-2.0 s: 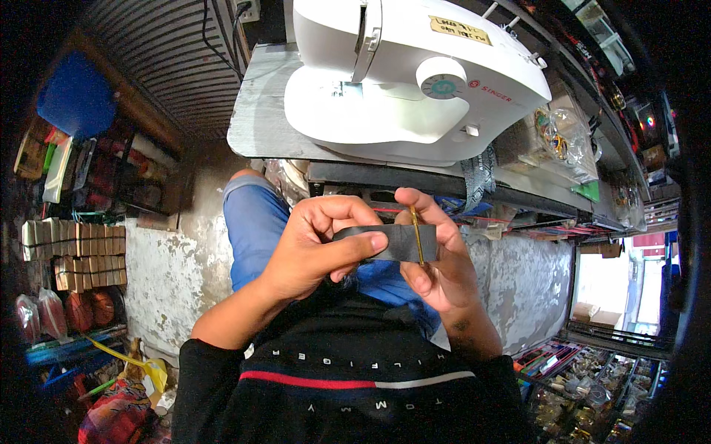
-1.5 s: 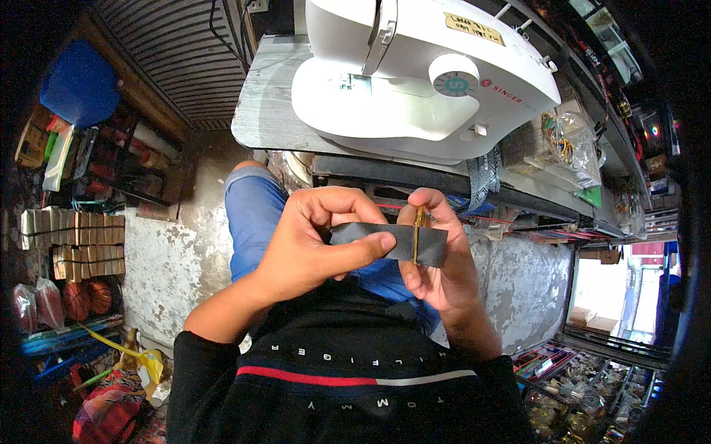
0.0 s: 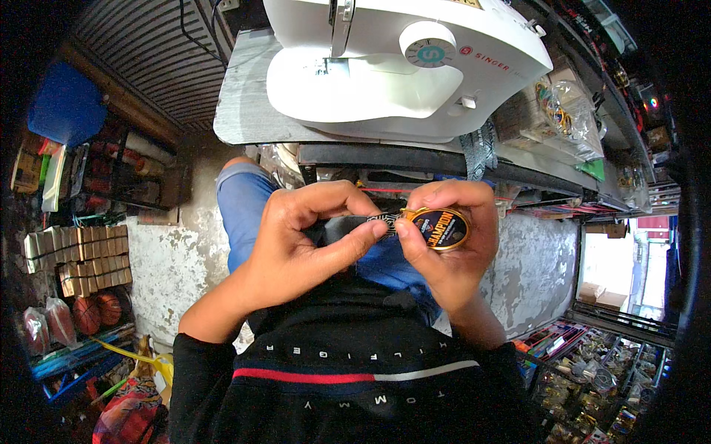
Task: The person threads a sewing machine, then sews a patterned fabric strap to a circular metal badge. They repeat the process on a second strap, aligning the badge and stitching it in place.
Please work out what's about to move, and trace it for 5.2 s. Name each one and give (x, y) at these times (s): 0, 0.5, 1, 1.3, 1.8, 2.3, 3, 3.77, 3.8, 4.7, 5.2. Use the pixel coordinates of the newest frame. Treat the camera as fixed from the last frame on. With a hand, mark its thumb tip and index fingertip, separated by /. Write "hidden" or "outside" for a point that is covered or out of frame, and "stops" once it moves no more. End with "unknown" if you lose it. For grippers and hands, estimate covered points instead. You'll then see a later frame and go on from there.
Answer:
black patterned Champion strap: (353, 228) (342, 230) (320, 217) (308, 185) (286, 130) (284, 122) (281, 119) (280, 129) stops
round gold-rimmed Champion badge: (441, 229) (431, 217) (415, 202) (393, 177) (354, 75) (350, 77) (353, 73) (355, 71) (355, 71) (356, 71) (355, 77)
left hand: (376, 233)/(370, 228) (370, 236)/(363, 234) (342, 219)/(336, 213) (318, 180)/(317, 179) (319, 80)/(306, 62) (316, 76)/(306, 62) (300, 79)/(297, 61) (297, 93)/(307, 78) stops
right hand: (396, 223)/(426, 190) (389, 229)/(395, 216) (373, 212)/(378, 202) (352, 177)/(355, 171) (337, 82)/(351, 73) (341, 89)/(349, 73) (344, 94)/(340, 78) (349, 93)/(342, 76) (349, 93)/(343, 76) (353, 97)/(344, 77) (376, 61)/(388, 54)

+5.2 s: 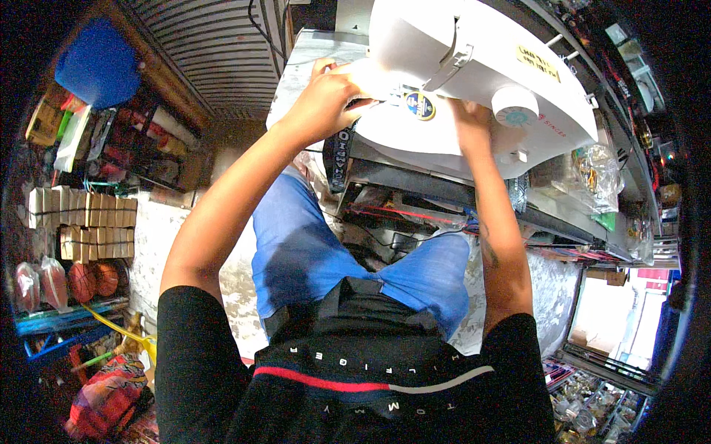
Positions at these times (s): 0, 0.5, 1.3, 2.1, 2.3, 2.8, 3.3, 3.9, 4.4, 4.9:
right hand: (441, 94)/(449, 88) (436, 57)/(454, 41) (411, 104)/(418, 100) (409, 103)/(427, 75) (410, 102)/(425, 78) (408, 101)/(420, 82) (413, 99)/(428, 71) (419, 110)/(432, 97) (417, 118)/(413, 97) (420, 120)/(413, 98)

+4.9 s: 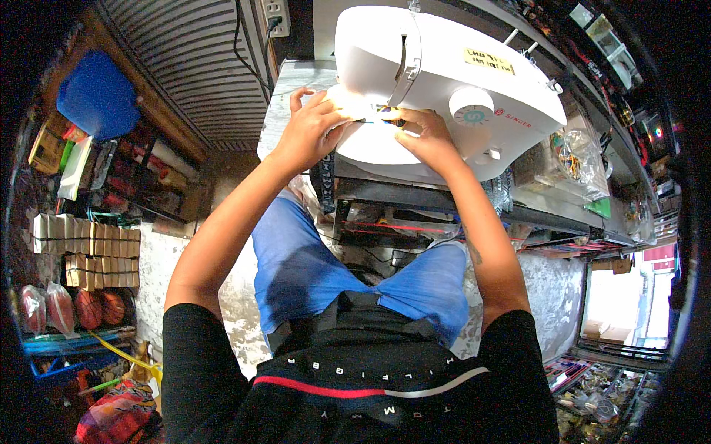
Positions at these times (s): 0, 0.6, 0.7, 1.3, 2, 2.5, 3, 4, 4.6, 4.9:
black patterned Champion strap: (324, 166) (324, 168) (324, 167) (324, 165) (340, 116) (324, 127) (323, 124) (321, 122) stops
left hand: (342, 128)/(353, 115) (343, 128)/(349, 112) (342, 130)/(350, 114) (341, 129)/(347, 110) (358, 139)/(368, 127) (375, 159)/(371, 131) (384, 160)/(374, 124) (384, 162)/(376, 126) (385, 162)/(378, 125) (389, 167)/(376, 126)
right hand: (397, 135)/(389, 115) (396, 132)/(389, 113) (397, 132)/(390, 113) (398, 130)/(393, 110) (400, 92)/(413, 62) (395, 88)/(408, 55) (389, 90)/(405, 55) (387, 83)/(393, 63) (392, 86)/(397, 65) (399, 83)/(403, 64)

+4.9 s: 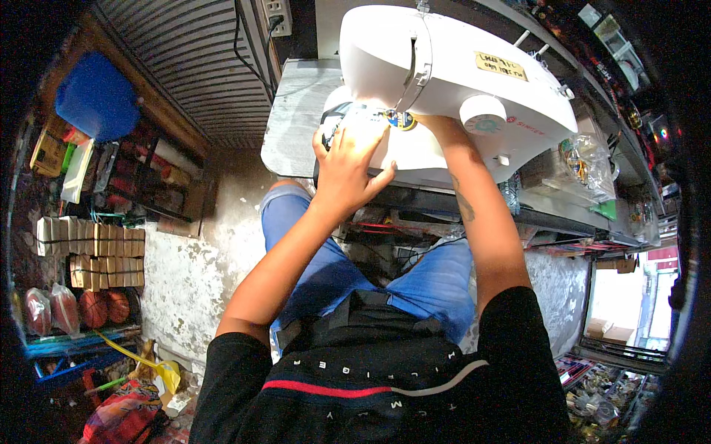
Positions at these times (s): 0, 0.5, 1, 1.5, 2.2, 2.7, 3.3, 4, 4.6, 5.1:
black patterned Champion strap: (327, 120) (279, 109) (291, 114) stops
black patterned Champion strap: hidden hidden hidden (526, 58) (582, 29) hidden outside (674, 178) (415, 55) (291, 182)
left hand: (395, 172)/(382, 130) (256, 115)/(273, 93) (262, 183)/(259, 164) (370, 254)/(376, 246) (430, 263)/(453, 250) unknown
right hand: (406, 84)/(410, 65) (447, 197)/(436, 183) (526, 220)/(521, 212) (536, 59)/(533, 60) (591, 33)/(581, 25) unknown

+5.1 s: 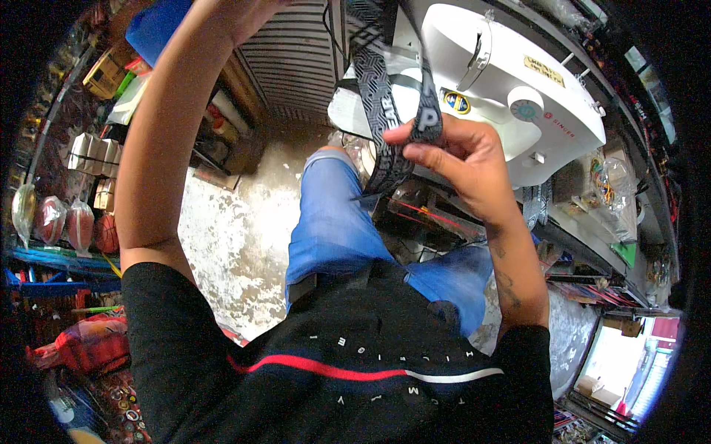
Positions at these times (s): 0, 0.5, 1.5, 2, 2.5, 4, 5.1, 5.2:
black patterned Champion strap: (380, 94) (359, 165) (377, 175) (386, 165) (389, 166) (451, 191) (498, 201) (499, 195)
left hand: outside (353, 141)/(373, 123) (371, 156)/(369, 137) (388, 158)/(372, 123) (390, 152)/(376, 121) (428, 205)/(448, 197) (490, 198)/(493, 206) (486, 196)/(485, 220)
right hand: (407, 154)/(391, 133) (373, 108)/(363, 110) (405, 204)/(406, 186) (417, 196)/(410, 195) (419, 190)/(414, 196) (468, 189)/(452, 189) (501, 204)/(508, 208) (526, 201)/(531, 196)

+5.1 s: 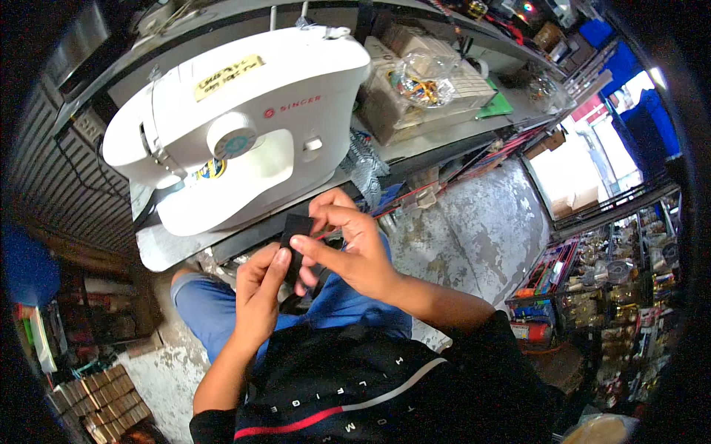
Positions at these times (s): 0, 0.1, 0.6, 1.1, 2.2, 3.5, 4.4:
black patterned Champion strap: (294, 242) (292, 234) (268, 250) (266, 249) (252, 291) (255, 293) (252, 298)
round gold-rimmed Champion badge: hidden hidden (413, 79) (435, 82) (276, 260) (270, 266) (267, 271)
left hand: (283, 251)/(297, 246) (280, 250)/(302, 264) (259, 257)/(284, 274) (254, 252)/(273, 272) (244, 295)/(256, 291) (249, 300)/(260, 299) (249, 304)/(258, 309)
right hand: (298, 245)/(310, 238) (322, 212)/(326, 199) (417, 83)/(417, 68) (441, 75)/(436, 62) (274, 265)/(249, 235) (278, 277)/(251, 242) (276, 287)/(252, 242)

